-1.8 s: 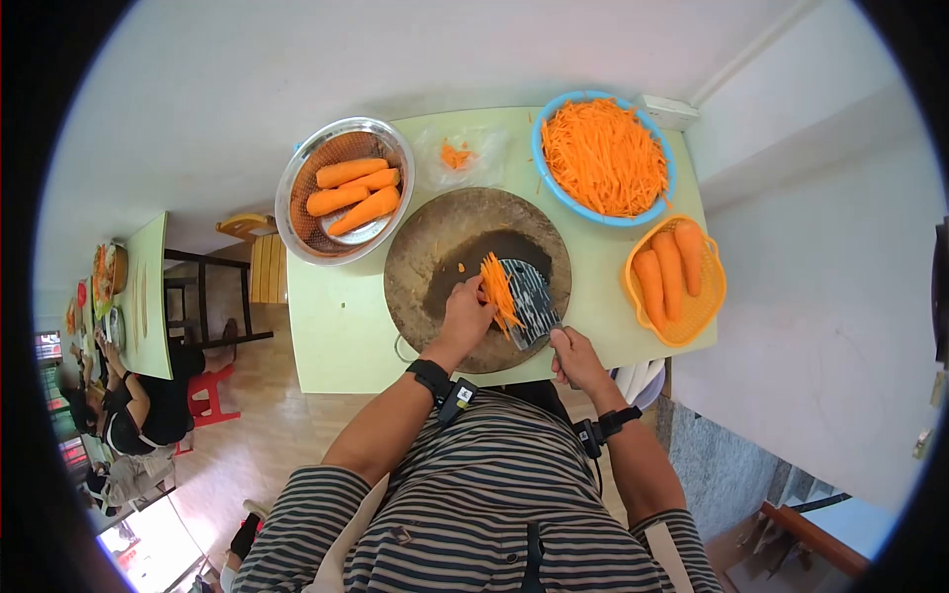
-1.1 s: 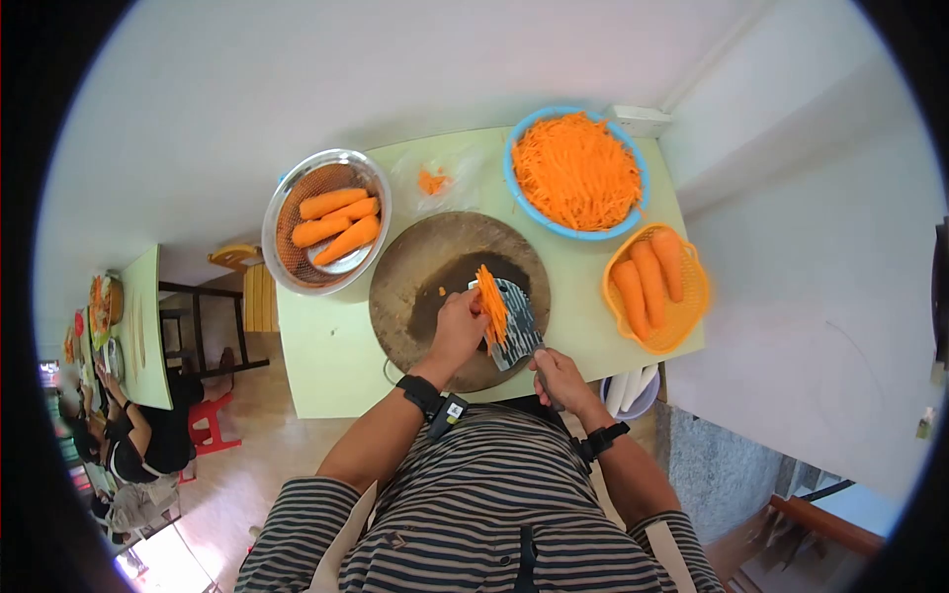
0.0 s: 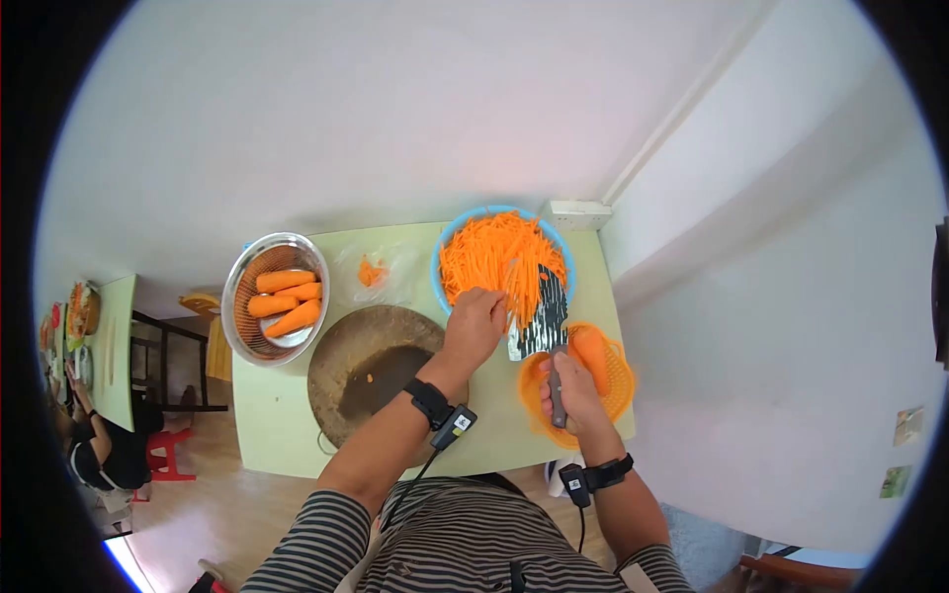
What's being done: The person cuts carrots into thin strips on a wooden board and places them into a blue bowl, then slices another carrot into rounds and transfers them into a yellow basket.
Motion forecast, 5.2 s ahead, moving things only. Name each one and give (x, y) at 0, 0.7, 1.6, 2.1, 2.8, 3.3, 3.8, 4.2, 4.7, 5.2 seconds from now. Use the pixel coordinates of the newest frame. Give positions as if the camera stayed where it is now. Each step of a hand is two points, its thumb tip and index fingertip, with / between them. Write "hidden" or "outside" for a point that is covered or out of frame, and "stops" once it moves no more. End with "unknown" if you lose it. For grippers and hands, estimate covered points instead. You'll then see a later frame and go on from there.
cleaver with black patterned blade: (544, 317) (539, 282) (576, 313) (610, 362) (616, 398) (627, 408) (659, 463) (662, 468) (657, 453) (600, 400)
bunch of thin carrot strips: (525, 292) (516, 253) hidden hidden hidden hidden hidden hidden hidden hidden
large peeled carrot: (553, 389) (553, 389) (553, 389) (553, 389) (553, 389) (553, 389) (558, 396) (536, 385) (557, 388) (424, 412)
left hand: (503, 303)/(502, 296) (528, 291)/(527, 258) (515, 275)/(516, 252) (500, 277)/(503, 257) (487, 397)/(474, 408) (472, 399)/(471, 391) (574, 379)/(572, 372) (542, 377)/(518, 368) (566, 375)/(560, 377) (428, 424)/(413, 398)
right hand: (559, 354)/(545, 369) (542, 326)/(542, 331) (577, 370)/(573, 366) (606, 417)/(598, 411) (612, 450)/(604, 442) (623, 455)/(613, 450) (645, 503)/(638, 497) (649, 507)/(642, 501) (649, 492)/(642, 487) (607, 454)/(602, 446)

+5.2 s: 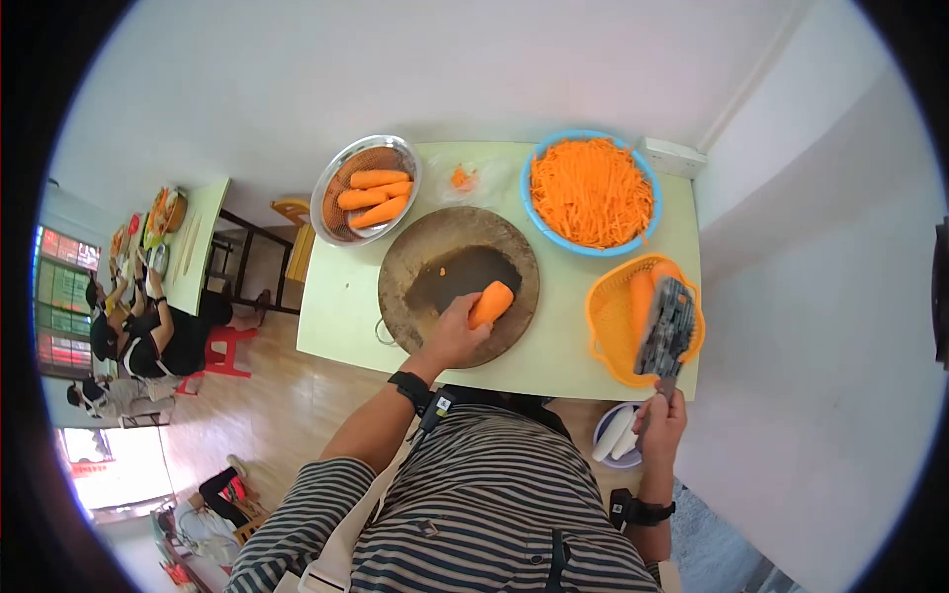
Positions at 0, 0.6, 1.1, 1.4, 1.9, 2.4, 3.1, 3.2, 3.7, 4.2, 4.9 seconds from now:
cleaver with black patterned blade: (666, 332) (506, 284) (486, 294) (494, 301) (501, 315) (505, 318) (508, 317) (510, 319) (511, 314) (511, 312) (494, 307)
large peeled carrot: (486, 310) (466, 300) (465, 294) (462, 291) (466, 301) (470, 306) (458, 301) (459, 301) (447, 298) (437, 300) (438, 300)
left hand: (487, 322)/(479, 293) (455, 320)/(447, 292) (448, 316)/(443, 289) (456, 309)/(450, 285) (464, 308)/(456, 289) (470, 318)/(455, 292) (461, 300)/(441, 266) (462, 301)/(442, 265) (445, 309)/(450, 280) (443, 314)/(453, 293) (444, 315)/(458, 299)
right hand: (660, 395)/(657, 386) (520, 355)/(531, 342) (496, 355)/(511, 347) (508, 363)/(519, 356) (514, 369)/(528, 366) (518, 366)/(530, 363) (520, 364)/(532, 367) (520, 366)/(531, 368) (529, 353)/(532, 359) (528, 349)/(533, 361) (511, 335)/(527, 343)

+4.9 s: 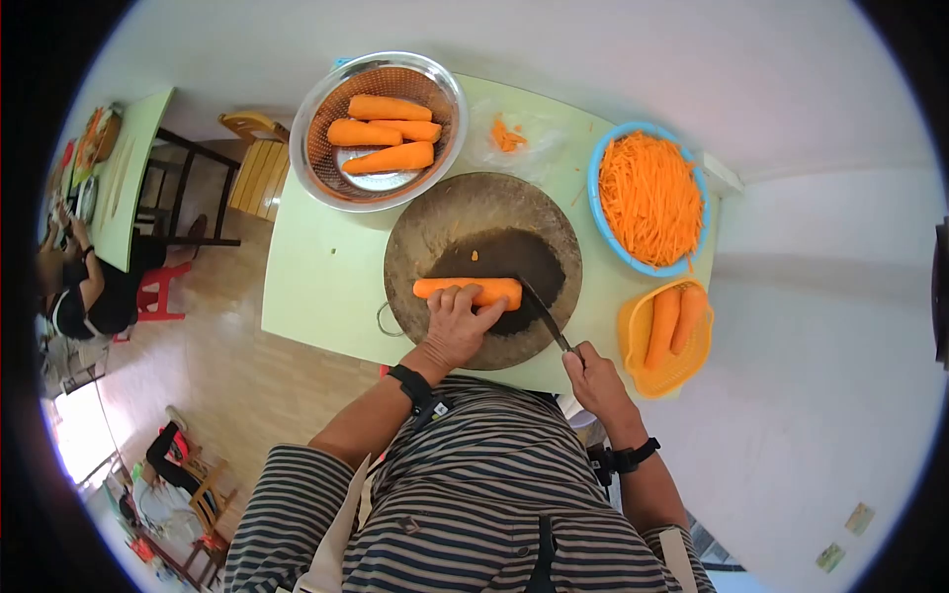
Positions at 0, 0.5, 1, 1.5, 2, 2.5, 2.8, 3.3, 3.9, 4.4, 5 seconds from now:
cleaver with black patterned blade: (544, 316) (550, 321) (540, 320) (532, 320) (525, 310) (510, 297) (534, 318) (501, 285) (528, 315) (497, 284) (519, 311)
left hand: (480, 315)/(503, 301) (497, 320)/(501, 307) (504, 316)/(505, 300) (502, 318)/(504, 301) (504, 317)/(506, 305) (505, 315)/(505, 303) (503, 316)/(499, 310) (505, 315)/(505, 303) (502, 322)/(502, 305) (504, 314)/(503, 302) (502, 321)/(499, 308)
right hand: (567, 355)/(576, 360) (578, 355)/(586, 357) (570, 360)/(581, 360) (571, 371)/(575, 346) (568, 349)/(571, 334) (556, 337)/(557, 322) (577, 361)/(582, 347) (541, 319)/(545, 310) (573, 358)/(577, 345) (539, 321)/(544, 310) (563, 354)/(571, 345)

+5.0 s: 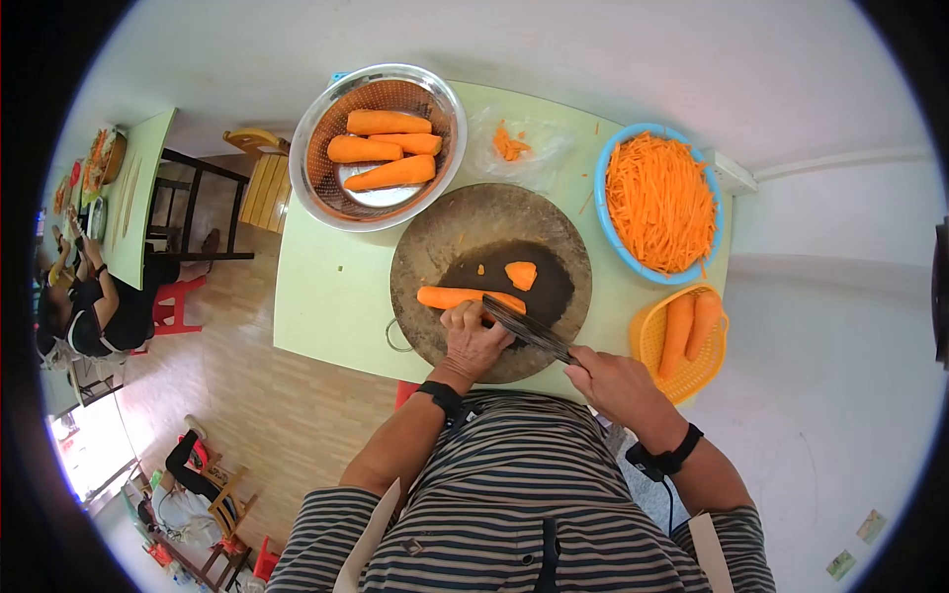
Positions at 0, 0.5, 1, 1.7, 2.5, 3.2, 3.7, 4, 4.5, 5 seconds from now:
cleaver with black patterned blade: (525, 328) (504, 302) (530, 334) (504, 309) (503, 310) (516, 325) (521, 331) (504, 311) (503, 302) (521, 338)
right hand: (570, 370)/(579, 360) (548, 341)/(551, 326) (574, 376)/(583, 364) (549, 349)/(554, 335) (543, 349)/(552, 337) (560, 368)/(568, 357) (563, 376)/(577, 368) (544, 350)/(554, 341) (540, 337)/(547, 328) (560, 382)/(574, 375)

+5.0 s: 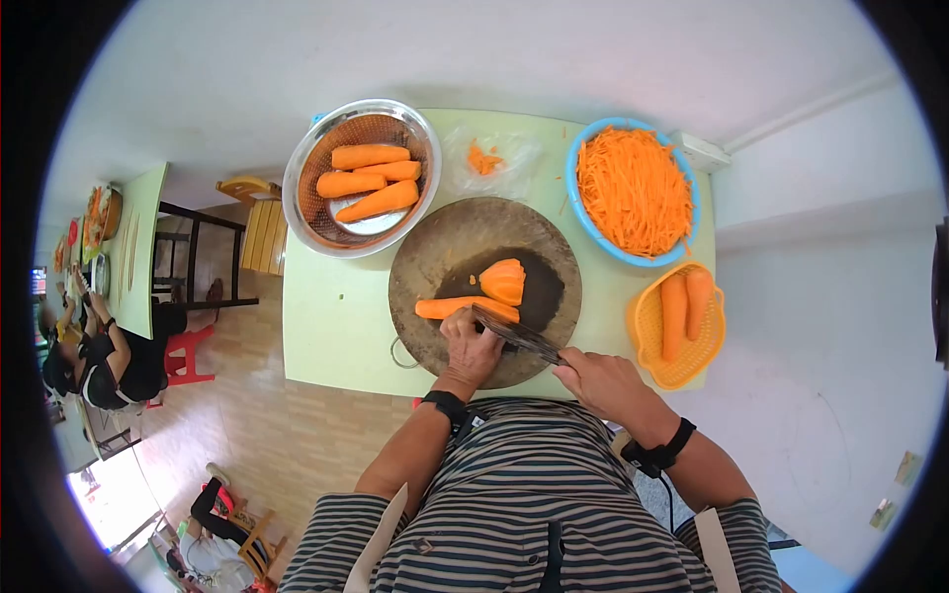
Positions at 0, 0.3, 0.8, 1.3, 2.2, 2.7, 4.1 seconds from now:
cleaver with black patterned blade: (516, 335) (512, 331) (483, 304) (487, 306) (500, 323) (486, 303) (512, 334)
right hand: (558, 372)/(572, 364) (555, 366)/(570, 360) (521, 334)/(533, 330) (532, 341)/(538, 331) (540, 358)/(559, 356) (527, 332)/(537, 328) (555, 371)/(571, 366)

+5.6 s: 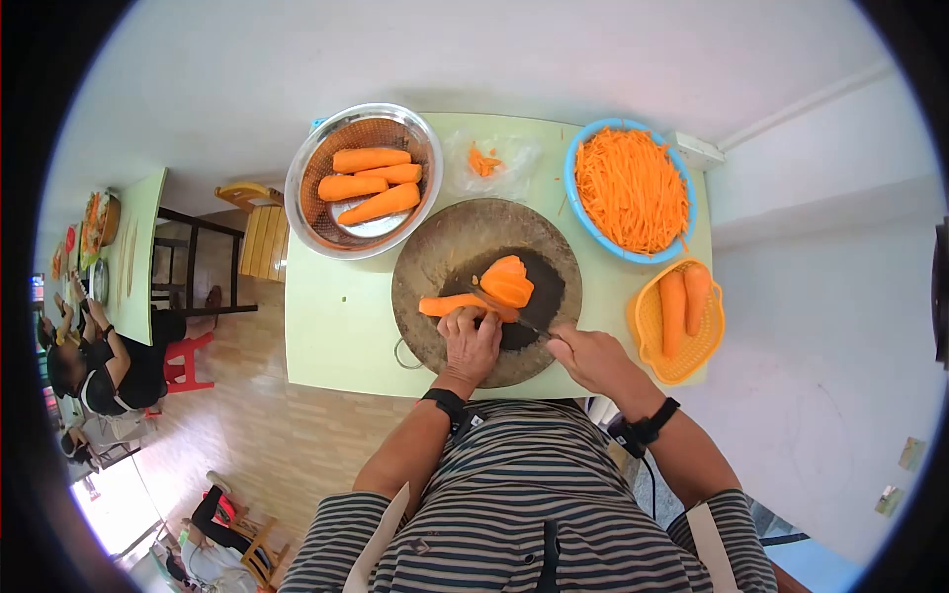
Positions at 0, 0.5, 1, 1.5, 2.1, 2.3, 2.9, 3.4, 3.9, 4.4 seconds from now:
cleaver with black patterned blade: (510, 311) (515, 330) (498, 318) (484, 303) (512, 310) (525, 327) (533, 333) (519, 335) (504, 321) (490, 306)
right hand: (551, 345)/(558, 338) (560, 365)/(570, 360) (540, 351)/(555, 349) (522, 330)/(535, 329) (551, 339)/(557, 335) (562, 357)/(573, 355) (571, 365)/(578, 361) (563, 371)/(576, 368) (543, 351)/(559, 352) (530, 338)/(541, 336)

